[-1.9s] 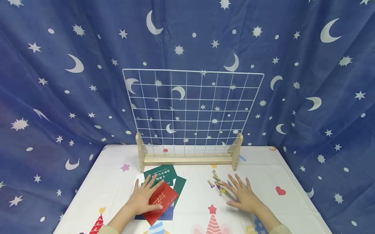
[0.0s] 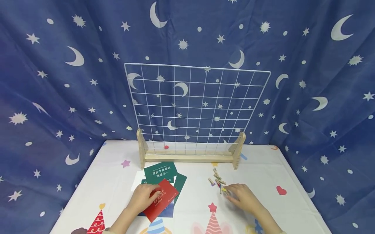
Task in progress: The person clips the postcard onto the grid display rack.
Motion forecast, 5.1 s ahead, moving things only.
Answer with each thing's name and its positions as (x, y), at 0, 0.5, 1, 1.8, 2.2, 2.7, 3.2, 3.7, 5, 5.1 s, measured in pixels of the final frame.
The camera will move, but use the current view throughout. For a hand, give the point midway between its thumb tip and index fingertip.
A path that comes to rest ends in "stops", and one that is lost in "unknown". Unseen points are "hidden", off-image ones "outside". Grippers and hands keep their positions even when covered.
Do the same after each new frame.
red postcard: (160, 201) (160, 201) (160, 201) (160, 201) (160, 200) (161, 200) (162, 199) (164, 198) (169, 205) (170, 205)
left hand: (159, 190) (154, 191) (151, 194) (153, 200) (153, 200) (154, 200) (155, 199) (158, 197) (163, 201) (164, 201)
right hand: (225, 192) (223, 195) (221, 196) (223, 194) (223, 192) (223, 191) (224, 187) (224, 185) (220, 173) (220, 172)

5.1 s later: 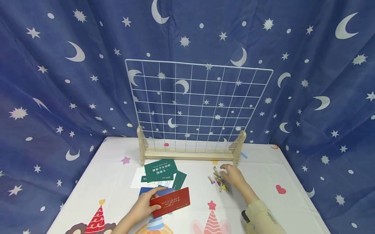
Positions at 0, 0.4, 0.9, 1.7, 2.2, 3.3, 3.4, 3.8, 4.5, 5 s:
red postcard: (170, 203) (172, 204) (173, 202) (170, 187) (169, 180) (167, 178) (167, 178) (166, 176) (165, 170) (160, 162)
wooden clip with teal heart: (215, 169) (215, 169) (215, 169) (216, 168) (215, 167) (218, 163) (217, 162) (215, 161) (204, 165) (205, 165)
left hand: (163, 198) (164, 204) (164, 198) (160, 182) (157, 177) (156, 175) (155, 174) (154, 174) (154, 167) (148, 157)
right hand: (220, 171) (220, 168) (218, 166) (215, 170) (215, 170) (218, 162) (217, 162) (213, 163) (205, 165) (204, 165)

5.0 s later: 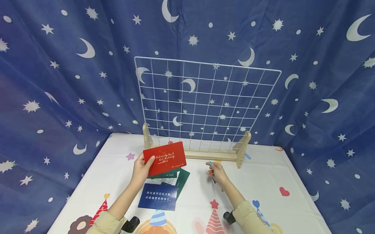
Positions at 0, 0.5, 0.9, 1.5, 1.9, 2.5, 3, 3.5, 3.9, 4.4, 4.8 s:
red postcard: (165, 159) (165, 155) (168, 146) (166, 125) (159, 108) (155, 90) (157, 87) (158, 87) (159, 85) stops
wooden clip with teal heart: (209, 164) (210, 163) (205, 166) (201, 165) (203, 155) (200, 130) (192, 110) (194, 85) (193, 78) (189, 72) (187, 72)
left hand: (154, 154) (153, 146) (155, 139) (152, 120) (146, 103) (140, 83) (143, 81) (143, 80) (145, 79) stops
right hand: (208, 164) (208, 163) (202, 166) (202, 165) (203, 155) (202, 129) (195, 109) (197, 84) (197, 76) (192, 70) (190, 70)

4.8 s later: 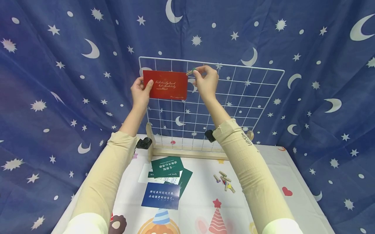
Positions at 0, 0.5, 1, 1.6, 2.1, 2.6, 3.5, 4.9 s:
left hand: (151, 79) (151, 80) (152, 79) (147, 77) (146, 79) (146, 81) (153, 92) (167, 130)
right hand: (194, 70) (192, 70) (192, 69) (193, 69) (195, 71) (196, 80) (199, 101) (210, 134)

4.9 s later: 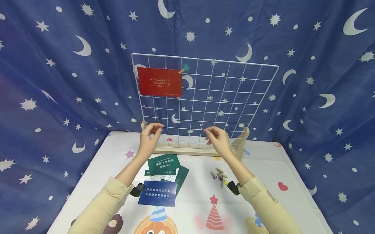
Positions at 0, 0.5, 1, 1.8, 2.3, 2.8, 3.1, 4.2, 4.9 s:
left hand: (161, 128) (162, 142) (158, 157) (156, 172) (154, 185) (153, 188) (152, 192) (152, 193) (151, 189)
right hand: (204, 132) (212, 142) (217, 154) (223, 173) (229, 182) (230, 185) (232, 186) (223, 181) (218, 180)

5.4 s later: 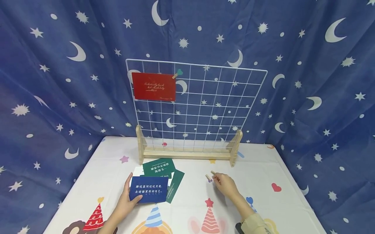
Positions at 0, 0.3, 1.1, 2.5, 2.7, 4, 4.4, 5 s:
blue postcard: (148, 189) (151, 192) (152, 188) (165, 178) (167, 176) (172, 165) (174, 159) (177, 151)
wooden clip with purple heart: (209, 178) (209, 178) (209, 178) (207, 173) (208, 170) (214, 171) stops
left hand: (136, 185) (141, 190) (143, 188) (157, 177) (158, 176) (164, 166) (166, 160) (168, 153)
right hand: (213, 179) (213, 179) (211, 178) (207, 175) (208, 170) (215, 171) stops

